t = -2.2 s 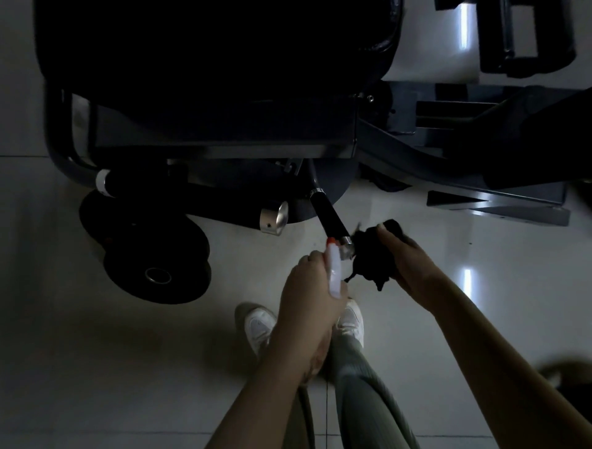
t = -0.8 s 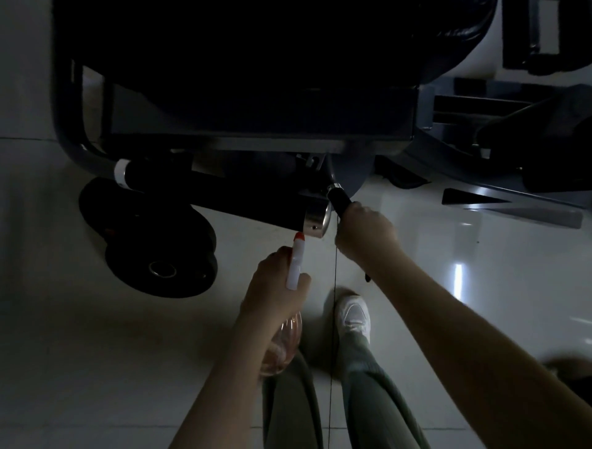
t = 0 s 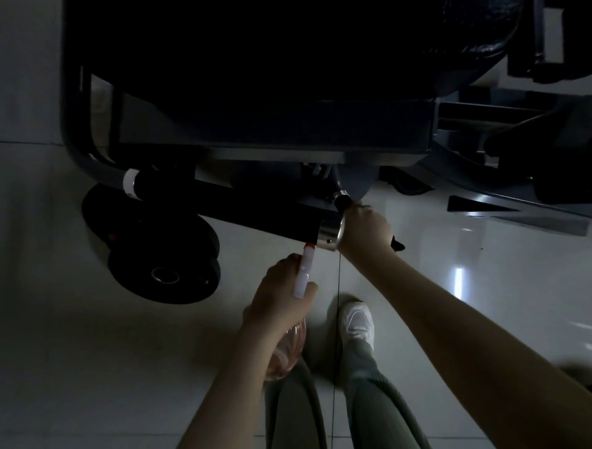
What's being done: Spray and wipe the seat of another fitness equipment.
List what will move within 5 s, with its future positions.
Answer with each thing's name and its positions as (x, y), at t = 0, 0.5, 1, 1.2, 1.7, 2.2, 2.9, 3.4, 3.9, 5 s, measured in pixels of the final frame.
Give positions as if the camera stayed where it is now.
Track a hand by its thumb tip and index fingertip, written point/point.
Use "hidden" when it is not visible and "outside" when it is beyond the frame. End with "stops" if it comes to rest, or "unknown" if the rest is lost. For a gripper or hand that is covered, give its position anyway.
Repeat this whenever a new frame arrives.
pink spray bottle with white and orange nozzle: (292, 319) (295, 321) (299, 307) (295, 310) (300, 319) (303, 317) (292, 330) (304, 330) (299, 333) (302, 385)
black cleaning cloth: (375, 231) (360, 212) (357, 201) (335, 185) (347, 212) (362, 231) (344, 208) (365, 241) (368, 269) (387, 261)
left hand: (312, 273)/(310, 273) (317, 276)/(316, 255) (318, 262)/(318, 241) (315, 266)/(316, 245) (319, 281)/(322, 262) (327, 273)/(330, 254) (314, 287)/(315, 267) (327, 287)/(329, 274) (323, 291)/(322, 263) (336, 323)/(338, 297)
right hand: (354, 227)/(359, 209) (349, 200)/(358, 204) (339, 199)/(341, 197) (323, 181)/(338, 181) (330, 198)/(335, 207) (343, 211)/(346, 228) (333, 216)/(341, 214) (360, 217)/(347, 225) (383, 244)/(361, 245) (384, 231)/(381, 249)

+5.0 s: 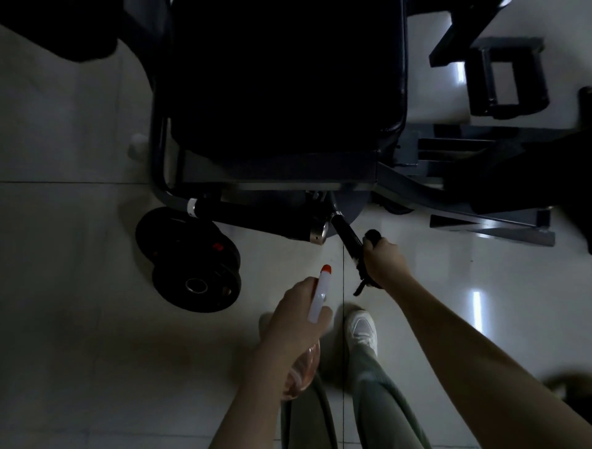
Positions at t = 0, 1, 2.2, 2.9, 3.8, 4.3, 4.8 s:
pink spray bottle with white and orange nozzle: (305, 344) (204, 262) (178, 138) (183, 9) outside (181, 3) (189, 25)
black cleaning cloth: (370, 261) (332, 59) (317, 10) outside outside outside outside
left hand: (328, 300)/(330, 283) (221, 184)/(220, 179) (189, 62)/(192, 45) outside outside unknown
right hand: (366, 239)/(365, 252) (296, 60)/(315, 7) (286, 22)/outside (284, 7)/outside (279, 5)/outside outside outside

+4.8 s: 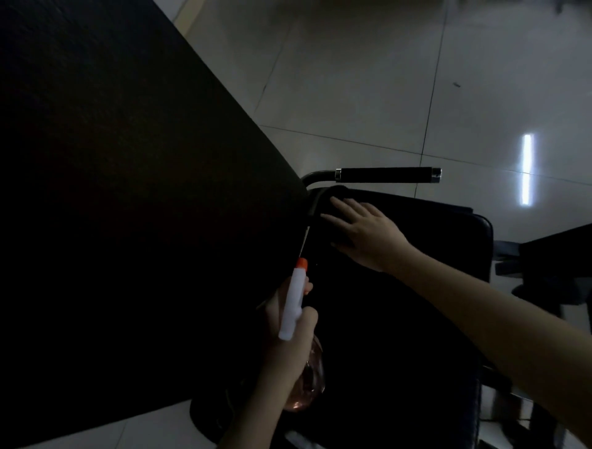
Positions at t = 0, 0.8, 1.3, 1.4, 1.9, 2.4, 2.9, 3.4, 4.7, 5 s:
pink spray bottle with white and orange nozzle: (302, 350) (296, 353) (288, 445) (284, 448) outside outside outside outside outside outside
black cleaning cloth: (340, 227) (324, 240) (326, 247) (323, 269) (311, 315) (299, 352) (305, 383) (301, 404) (435, 375) (431, 368)
left hand: (308, 311)/(302, 298) (306, 315)/(300, 272) (290, 393)/(292, 368) (289, 398)/(292, 356) (272, 424)/(274, 383) outside/(257, 424) outside/(245, 443) outside/(233, 416) outside outside
right hand: (329, 239)/(320, 207) (307, 248)/(302, 222) (308, 251)/(321, 216) (309, 279)/(306, 241) (292, 332)/(293, 286) (286, 364)/(274, 323) (300, 406)/(292, 367) (292, 433)/(289, 390) (404, 373)/(416, 323) (400, 365)/(413, 323)

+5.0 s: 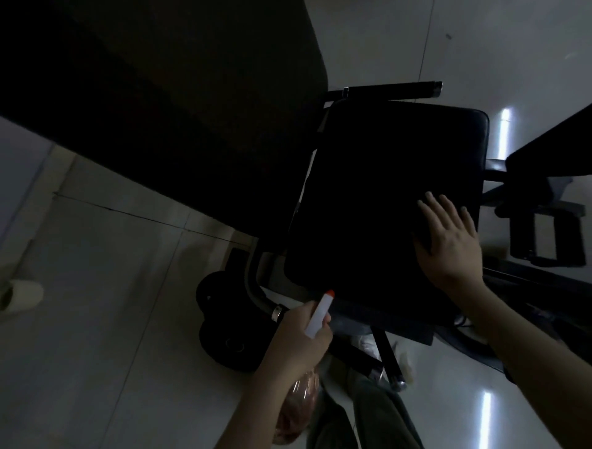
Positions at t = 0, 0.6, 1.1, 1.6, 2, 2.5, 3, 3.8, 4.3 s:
pink spray bottle with white and orange nozzle: (302, 378) (324, 319) (335, 239) (335, 180) (334, 174) (338, 168) (335, 172) (309, 236) (301, 257)
black cleaning cloth: (437, 231) (435, 217) (434, 182) (434, 182) (432, 179) (390, 103) (383, 117) (380, 157) (362, 163)
left hand: (329, 324)/(333, 325) (350, 259)/(354, 261) (361, 186)/(360, 188) (361, 129)/(364, 119) (349, 131)/(351, 116) (352, 129)/(352, 116) (343, 139)/(349, 119) (325, 194)/(326, 173) (320, 213)/(319, 206)
right hand: (410, 231)/(420, 202) (410, 218)/(415, 191) (415, 177)/(420, 159) (413, 178)/(419, 161) (410, 176)/(418, 160) (377, 101)/(388, 83) (364, 134)/(360, 104) (358, 158)/(368, 128) (341, 163)/(356, 129)

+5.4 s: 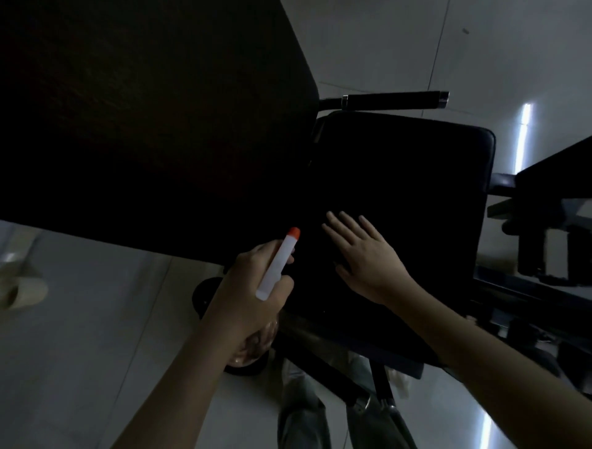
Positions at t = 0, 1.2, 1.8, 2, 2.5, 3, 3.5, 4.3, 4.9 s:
pink spray bottle with white and orange nozzle: (262, 310) (223, 342) (200, 344) (186, 351) (212, 355) (252, 366) (284, 370) (327, 265) (350, 202)
black cleaning cloth: (348, 246) (348, 302) (319, 311) (297, 303) (335, 326) (433, 347) (462, 287) (468, 266) (470, 267)
left hand: (288, 273)/(297, 248) (262, 304)/(279, 280) (241, 308)/(256, 287) (232, 311)/(243, 293) (254, 319)/(270, 305) (293, 343)/(297, 338) (325, 344)/(324, 347) (374, 233)/(387, 239) (392, 164)/(399, 167)
right hand: (332, 258)/(326, 220) (328, 305)/(334, 275) (301, 319)/(306, 288) (288, 323)/(284, 285) (339, 346)/(320, 313) (413, 347)/(411, 311) (438, 288)/(455, 259) (446, 270)/(455, 246) (445, 272)/(460, 247)

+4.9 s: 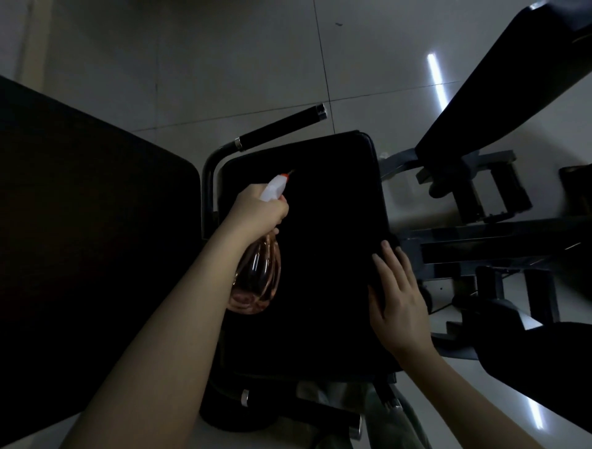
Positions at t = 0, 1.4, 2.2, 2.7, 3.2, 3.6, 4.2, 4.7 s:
pink spray bottle with white and orange nozzle: (259, 255) (228, 248) (226, 260) (230, 301) (227, 308) (221, 317) (227, 395) (224, 409)
black cleaning cloth: (388, 268) (292, 152) (312, 215) (323, 238) (334, 272) (324, 309) (346, 321) (351, 341)
left hand: (283, 203)/(289, 205) (233, 208)/(233, 188) (232, 222)/(235, 202) (232, 260)/(238, 234) (227, 274)/(227, 239) (225, 283)/(228, 258) (227, 357)/(227, 327) (229, 369)/(232, 334)
right hand: (369, 283)/(375, 252) (276, 163)/(279, 140) (298, 232)/(283, 199) (304, 250)/(295, 206) (310, 295)/(304, 260) (304, 327)/(297, 297) (320, 332)/(318, 292) (325, 351)/(326, 309)

